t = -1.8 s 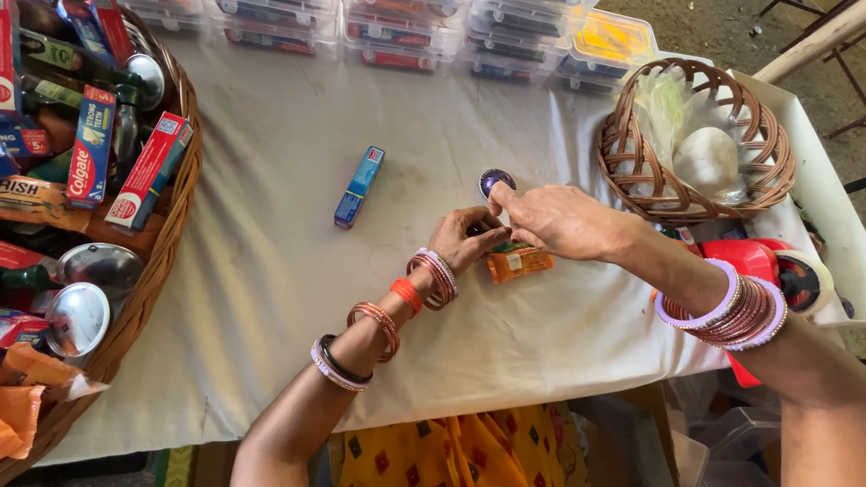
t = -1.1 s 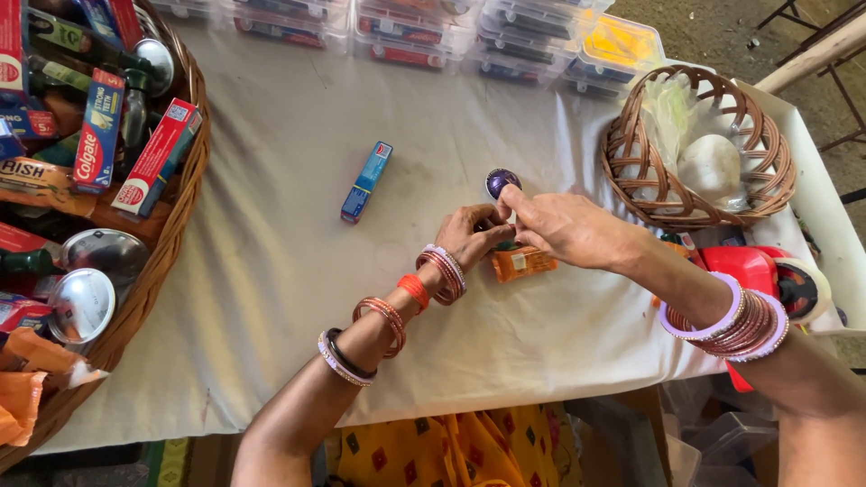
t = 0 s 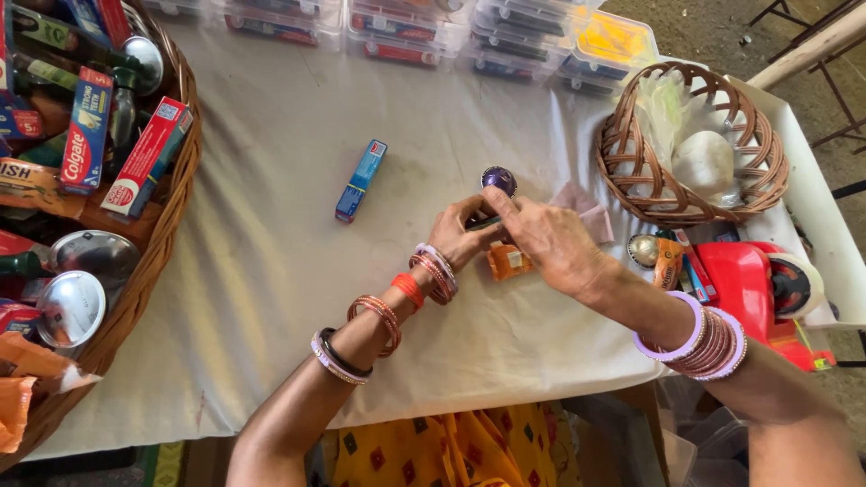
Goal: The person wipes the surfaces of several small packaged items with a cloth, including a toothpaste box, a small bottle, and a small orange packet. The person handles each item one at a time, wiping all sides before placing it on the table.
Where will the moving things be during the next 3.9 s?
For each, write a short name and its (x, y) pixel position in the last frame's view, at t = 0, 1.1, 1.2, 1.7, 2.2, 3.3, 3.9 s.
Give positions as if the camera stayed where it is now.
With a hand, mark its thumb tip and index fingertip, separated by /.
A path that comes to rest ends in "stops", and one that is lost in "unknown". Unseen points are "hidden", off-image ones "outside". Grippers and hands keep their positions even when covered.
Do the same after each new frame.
small dark green bottle: (483, 222) (500, 235) (504, 236) (512, 239) (525, 231) (434, 166) (436, 171)
pale pink cloth: (582, 214) (582, 214) (582, 214) (582, 214) (582, 214) (582, 214) (561, 233)
left hand: (510, 225)/(500, 215) (515, 231)/(506, 227) (516, 236)/(506, 227) (514, 249)/(514, 228) (504, 234)/(514, 205) (436, 171)/(431, 157) (427, 181)/(434, 144)
right hand: (531, 236)/(494, 182) (520, 227)/(521, 231) (519, 227)/(521, 232) (536, 207)/(518, 228) (574, 221)/(521, 216) (541, 227)/(567, 180) (532, 246)/(551, 207)

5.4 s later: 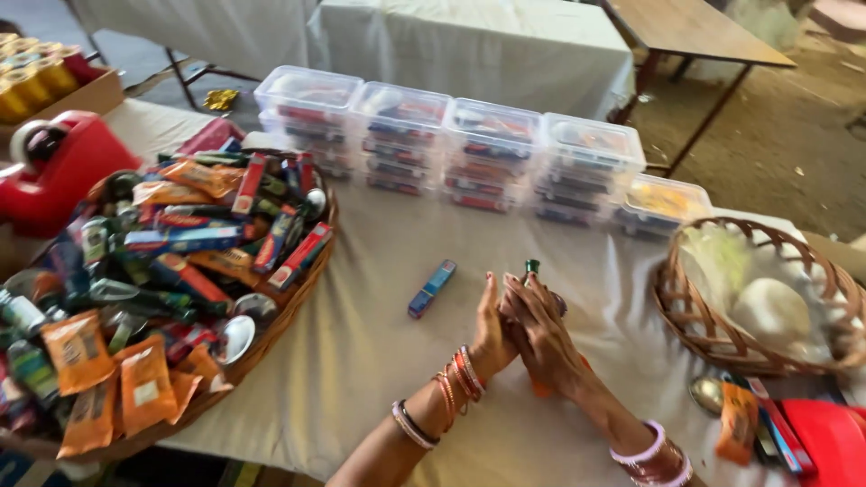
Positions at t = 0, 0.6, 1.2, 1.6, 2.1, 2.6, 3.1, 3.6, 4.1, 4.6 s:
small dark green bottle: (529, 281) (513, 282) (517, 277) (538, 307) (521, 269) (512, 283) (506, 309) (484, 273) (485, 274) (527, 309)
pale pink cloth: (511, 300) (551, 289) (522, 298) (563, 288) (527, 281) (524, 289) (516, 285) (498, 299) (499, 297) (553, 285)
left hand: (484, 276)/(534, 277) (503, 277)/(509, 259) (507, 281)/(517, 264) (529, 301)/(541, 281) (509, 289)/(523, 276) (514, 302)/(508, 273) (484, 282)/(518, 281) (460, 270)/(478, 257) (465, 266)/(480, 255) (518, 291)/(528, 269)
right hand: (513, 325)/(506, 291) (547, 304)/(541, 278) (516, 325)/(527, 279) (556, 295)/(571, 260) (509, 325)/(520, 280) (525, 328)/(531, 285) (509, 322)/(509, 287) (493, 346)/(497, 303) (499, 347)/(505, 299) (544, 312)/(556, 279)

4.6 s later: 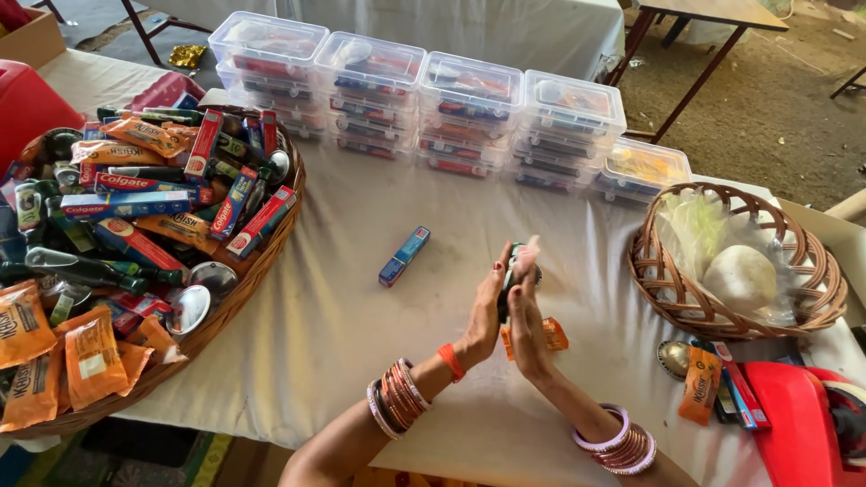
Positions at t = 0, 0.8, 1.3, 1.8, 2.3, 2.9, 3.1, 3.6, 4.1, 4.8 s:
small dark green bottle: (507, 284) (504, 253) (506, 313) (501, 240) (486, 243) (494, 249) (509, 246) (491, 254) hidden hidden
pale pink cloth: (525, 260) (502, 269) (517, 260) (483, 261) (460, 294) (462, 285) (474, 277) (453, 301) (500, 269) (499, 266)
left hand: (497, 266)/(509, 244) (496, 267)/(495, 239) (509, 273)/(521, 260) (484, 256)/(507, 244) (484, 245)/(497, 235) (483, 260)/(490, 240) (497, 262)/(502, 235) (477, 246)/(492, 232) (505, 288)/(527, 253) (501, 269)/(524, 251)
right hand: (523, 288)/(537, 254) (513, 299)/(524, 259) (516, 288)/(542, 250) (477, 322)/(485, 267) (476, 317)/(486, 270) (477, 314)/(478, 271) (477, 309)/(479, 267) (466, 334)/(477, 277) (508, 291)/(534, 248) (511, 286)/(530, 247)

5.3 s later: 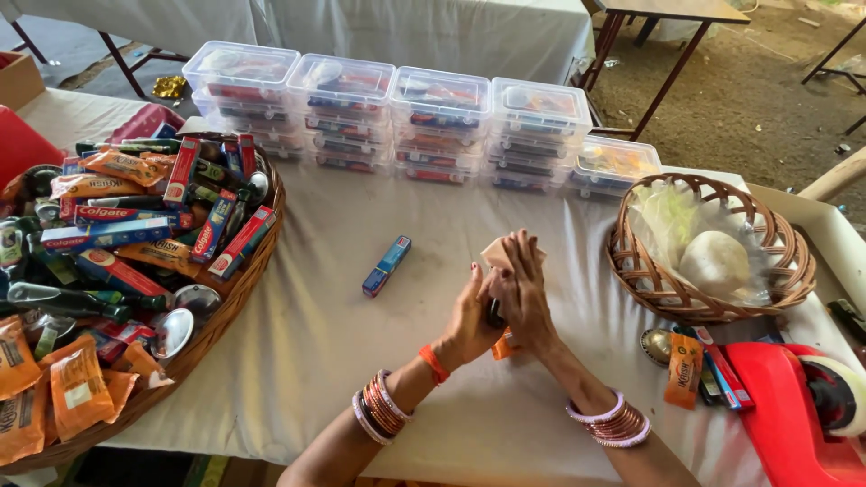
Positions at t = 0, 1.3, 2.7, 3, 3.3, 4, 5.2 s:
small dark green bottle: (495, 310) (482, 299) (487, 266) (477, 305) (478, 265) (490, 274) (497, 262)
pale pink cloth: (503, 256) (499, 267) (463, 298) (496, 275) (455, 299) (460, 308) (464, 301)
left hand: (472, 266)/(512, 265) (455, 259)/(495, 253) (444, 264)/(492, 259) (448, 267)/(491, 263) (437, 262)/(480, 252) (447, 269)/(491, 260) (446, 262)/(495, 248)
right hand: (499, 278)/(501, 244) (505, 287)/(515, 253) (475, 316)/(474, 273) (496, 293)/(498, 256) (473, 319)/(461, 282) (467, 335)/(463, 288) (478, 320)/(468, 279)

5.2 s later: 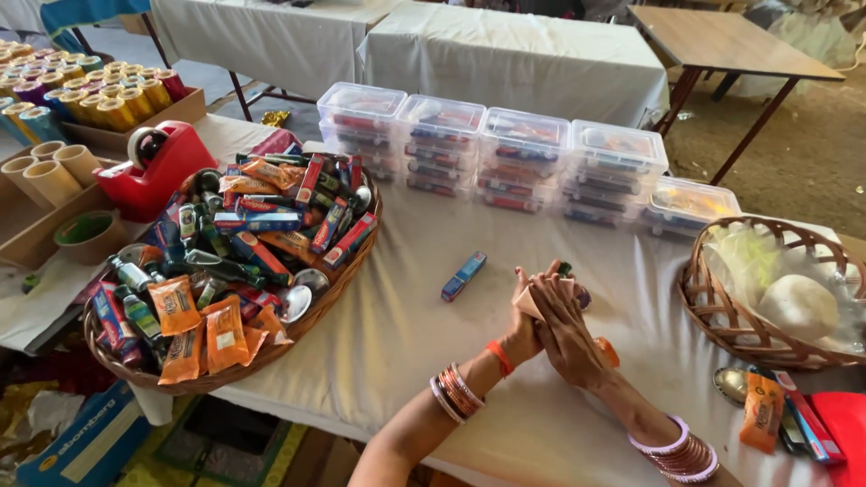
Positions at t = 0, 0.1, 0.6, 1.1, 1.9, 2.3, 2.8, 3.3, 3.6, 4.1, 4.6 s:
small dark green bottle: (563, 272) (563, 266) (571, 270) (559, 266) (570, 251) (577, 270) (587, 295) (575, 296) (563, 270) (590, 294) (604, 291)
pale pink cloth: (530, 302) (530, 297) (535, 296) (536, 292) (532, 285) (562, 270) (587, 262) (593, 259) (551, 279) (610, 256) (550, 271)
left hand: (515, 267)/(561, 260) (516, 266)/(560, 258) (521, 268)/(565, 266) (514, 269)/(557, 270) (508, 256)/(553, 246) (522, 265)/(569, 272) (537, 256)/(583, 260) (558, 269)/(578, 264) (551, 270)/(561, 251) (576, 285)/(589, 271) (530, 258)/(561, 254)
right hand: (542, 320)/(536, 281) (544, 319)/(537, 279) (566, 309)/(561, 279) (563, 302)/(555, 273) (539, 306)/(532, 273) (556, 295)/(553, 266) (588, 271)/(591, 239) (589, 280)/(596, 246) (561, 297)/(570, 260) (608, 274)/(624, 245) (556, 292)/(566, 257)

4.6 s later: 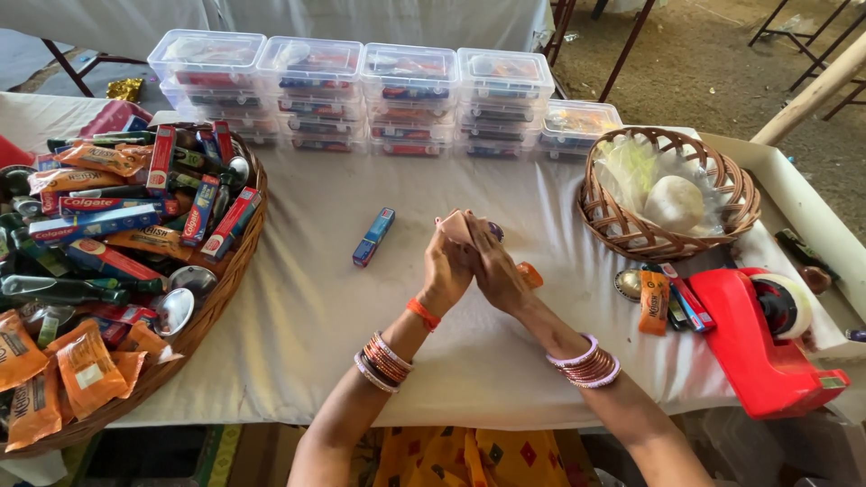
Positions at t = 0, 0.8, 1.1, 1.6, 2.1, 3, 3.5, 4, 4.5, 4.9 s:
small dark green bottle: (507, 244) (528, 235) stops
pale pink cloth: (457, 229) (542, 196) (527, 199) (425, 254) (424, 253) (475, 206) (438, 240) (455, 245) (454, 246) (438, 251)
blue and red toothpaste box: (374, 235) (425, 241) (445, 243) (442, 221) (433, 216) (469, 257) (460, 204) (457, 207) (453, 208) (452, 214)
left hand: (435, 219)/(467, 208) (400, 228)/(380, 209) (455, 212)/(450, 205) (435, 225)/(441, 217) (429, 215)/(435, 197) (466, 232)/(476, 219) (467, 224)/(467, 199) (445, 212)/(464, 204) (435, 214)/(454, 202) (432, 217)/(444, 202)
right hand: (466, 249)/(471, 211) (554, 201)/(549, 187) (530, 215)/(540, 186) (441, 280)/(425, 244) (434, 294)/(425, 243) (484, 235)/(499, 186) (451, 272)/(450, 217) (470, 243)/(496, 195) (468, 242)/(474, 227) (462, 266)/(451, 249)

